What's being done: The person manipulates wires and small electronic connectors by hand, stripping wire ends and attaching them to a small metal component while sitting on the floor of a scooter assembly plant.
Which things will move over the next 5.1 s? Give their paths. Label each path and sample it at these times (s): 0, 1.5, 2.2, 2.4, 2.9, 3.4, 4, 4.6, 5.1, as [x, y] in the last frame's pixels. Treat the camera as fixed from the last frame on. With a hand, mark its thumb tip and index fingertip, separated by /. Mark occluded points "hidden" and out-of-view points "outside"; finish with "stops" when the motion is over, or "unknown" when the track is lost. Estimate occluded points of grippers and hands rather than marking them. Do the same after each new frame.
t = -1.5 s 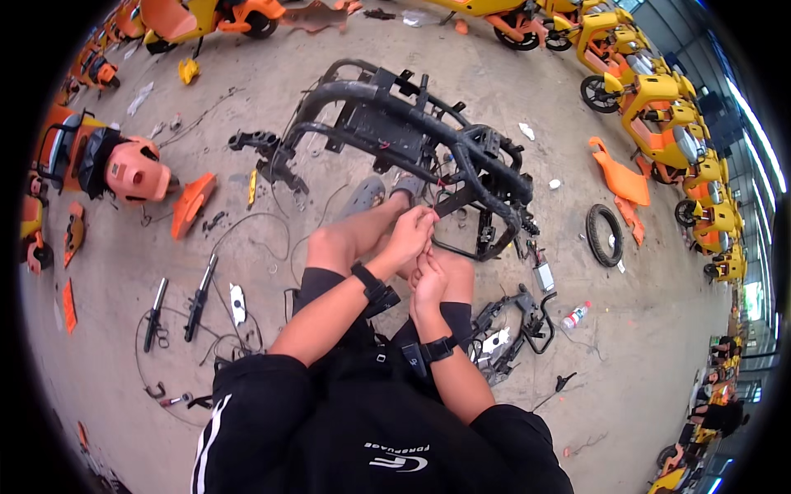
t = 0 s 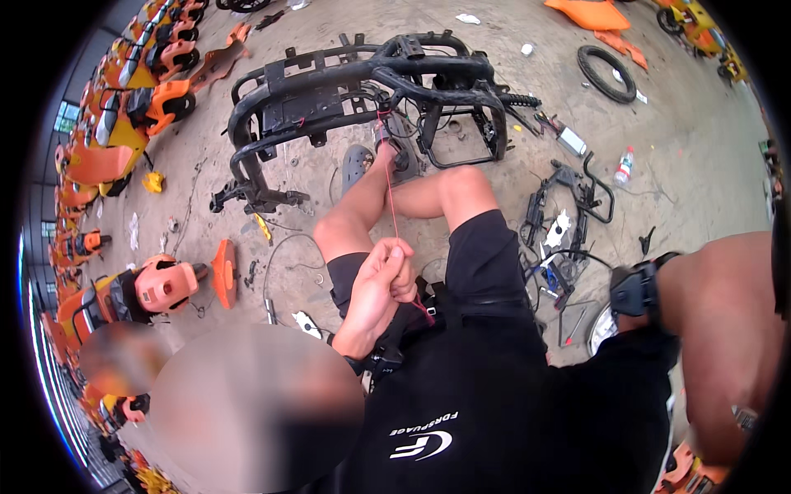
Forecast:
thin red wire: [394, 216] [497, 305] [488, 266] [486, 257] [471, 253] [500, 273] [508, 260] [509, 249] [515, 243]
left hand: [398, 247]/[409, 255] [475, 235]/[480, 245] [472, 242]/[458, 213] [564, 328]/[568, 319] [574, 341]/[581, 339] [590, 347]/[601, 341] [540, 313]/[545, 308] [550, 300]/[545, 308] [571, 314]/[568, 317]
right hand: [717, 215]/[705, 133] [501, 335]/[494, 331] [535, 344]/[553, 352] [525, 352]/[541, 357] [518, 361]/[521, 352] [525, 345]/[529, 335] [553, 336]/[545, 349] [570, 332]/[557, 346] [575, 333]/[561, 351]

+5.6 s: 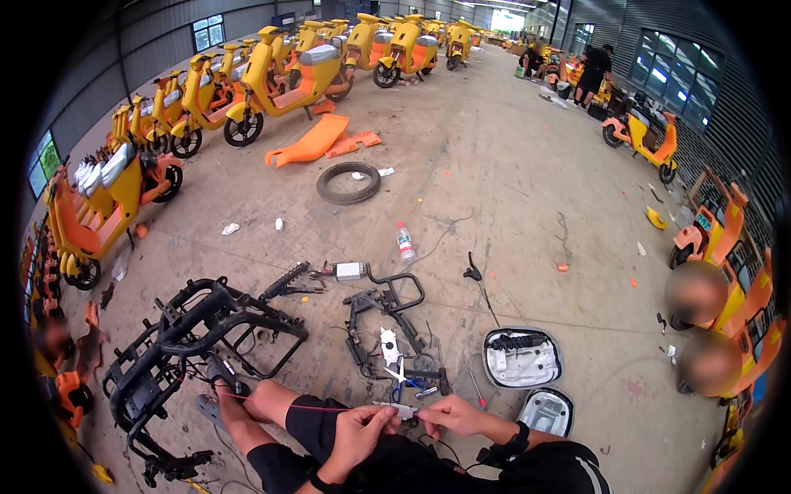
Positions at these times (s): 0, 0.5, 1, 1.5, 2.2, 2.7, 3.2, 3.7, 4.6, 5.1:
thin red wire: [303, 408] [312, 402] [321, 394] [336, 389] [339, 391] [332, 391] [327, 399] [329, 393] [340, 400] [336, 387]
left hand: [389, 409]/[397, 412] [409, 397]/[418, 401] [409, 392]/[420, 399] [400, 378]/[417, 393] [397, 379]/[415, 396] [401, 378]/[424, 391] [431, 408]/[438, 394] [452, 409]/[452, 400] [438, 408]/[436, 403] [426, 411]/[429, 404]
right hand: [422, 415]/[429, 433] [440, 397]/[444, 416] [473, 382]/[463, 375] [458, 408]/[455, 367] [455, 399]/[457, 367] [463, 396]/[463, 366] [466, 392]/[481, 348] [467, 394]/[485, 392] [452, 404]/[466, 391] [447, 421]/[440, 382]

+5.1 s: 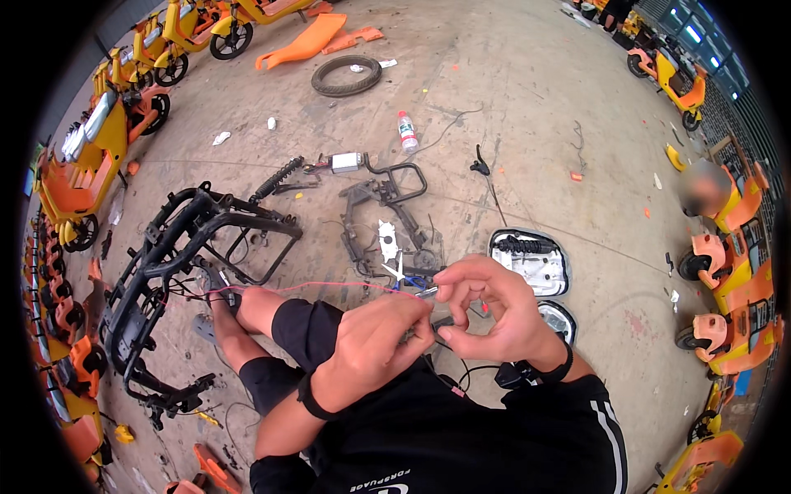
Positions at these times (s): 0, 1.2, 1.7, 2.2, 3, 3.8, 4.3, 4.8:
thin red wire: [309, 284] [302, 293] [300, 302] [292, 295] [293, 322] [295, 315] [294, 326] [286, 327]
left hand: [421, 316]/[423, 306] [418, 321]/[412, 315] [405, 323]/[400, 316] [391, 320]/[389, 312] [419, 323]/[418, 314] [420, 332]/[423, 323] [411, 334]/[407, 329] [385, 338]/[383, 332]
right hand: [445, 330]/[439, 278] [429, 323]/[443, 275] [427, 328]/[447, 288] [422, 320]/[441, 286] [441, 333]/[444, 287] [435, 328]/[448, 289] [428, 326]/[450, 290] [424, 330]/[443, 298]

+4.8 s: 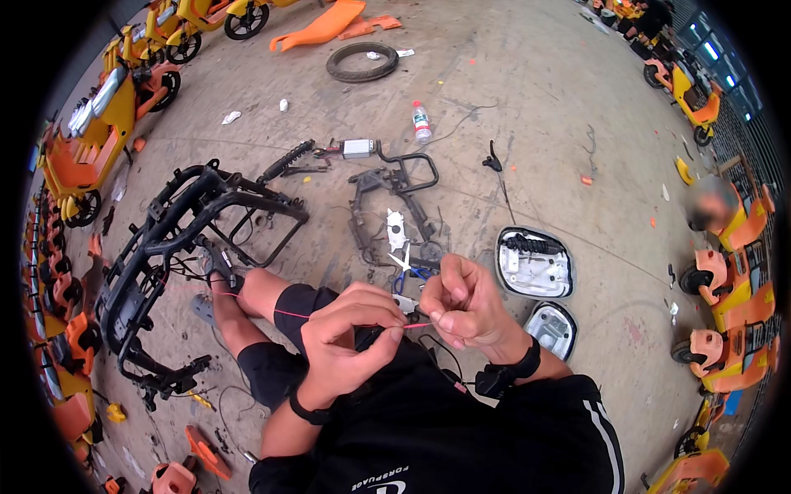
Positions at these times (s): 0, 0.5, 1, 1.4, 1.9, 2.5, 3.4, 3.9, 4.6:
thin red wire: [294, 315] [282, 316] [281, 318] [278, 317] [270, 329] [250, 364] [284, 400] [280, 389] [313, 360]
left hand: [398, 331]/[396, 324] [372, 328]/[369, 316] [397, 322]/[397, 311] [394, 320]/[395, 310] [397, 326]/[386, 314] [378, 395]/[384, 391] [377, 436]/[375, 437] [396, 425]/[382, 397] [441, 398]/[424, 367]
right hand: [438, 325]/[458, 293] [430, 312]/[449, 288] [454, 300]/[433, 267] [432, 296]/[400, 277] [424, 278]/[409, 288] [413, 344]/[402, 355] [427, 423]/[417, 419] [410, 396]/[404, 397] [450, 366]/[441, 371]

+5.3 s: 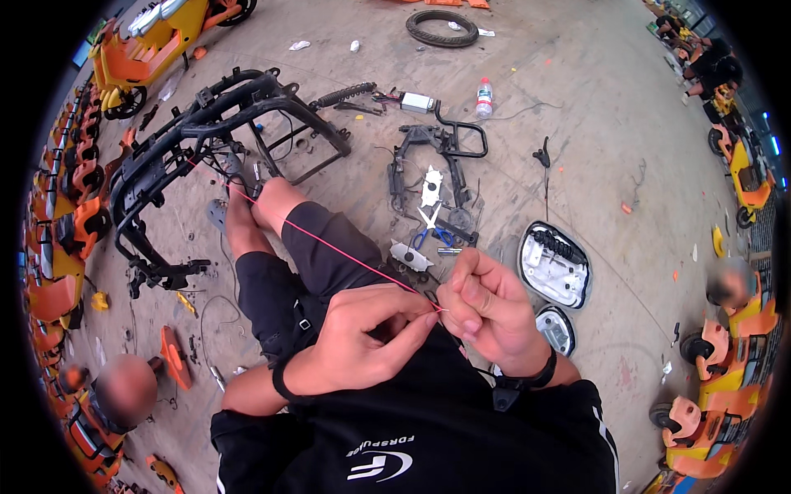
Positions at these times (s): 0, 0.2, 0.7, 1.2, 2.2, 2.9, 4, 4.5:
left hand: [427, 317]/[425, 317] [421, 318]/[423, 316] [410, 317]/[412, 315] [393, 311]/[398, 310] [435, 315]/[446, 274] [437, 296]/[440, 290] stops
right hand: [473, 280]/[460, 287] [473, 280]/[460, 287] [467, 279]/[458, 288] [466, 281]/[456, 289] [486, 262]/[474, 268] [481, 276]/[470, 281] stops

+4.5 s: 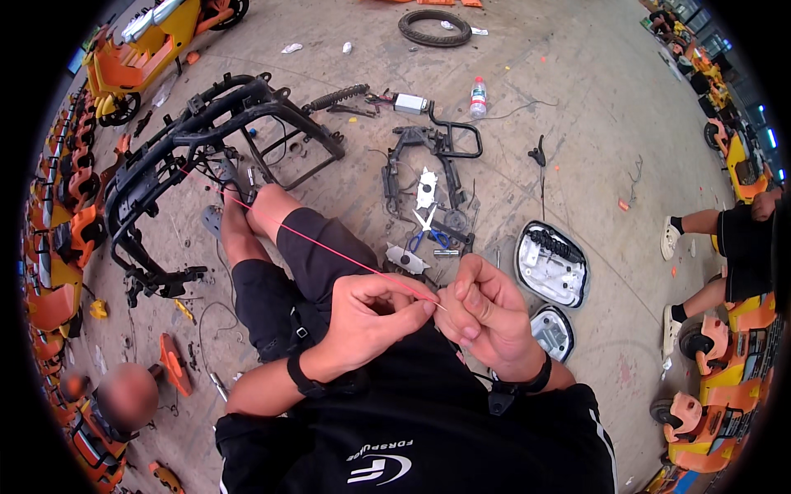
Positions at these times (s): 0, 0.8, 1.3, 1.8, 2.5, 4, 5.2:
thin red wire: [314, 241] [312, 242] [310, 242] [310, 240] [319, 228] [164, 427] [135, 358]
left hand: [428, 306]/[433, 299] [418, 300]/[425, 293] [403, 293]/[408, 286] [386, 287]/[390, 281] [385, 281]/[395, 273] [200, 466]/[198, 456] [157, 480]/[166, 479]
right hand: [478, 288]/[465, 295] [477, 291]/[466, 299] [475, 285]/[467, 292] [476, 282]/[468, 288] [491, 257]/[481, 264] [176, 422]/[144, 399] unknown

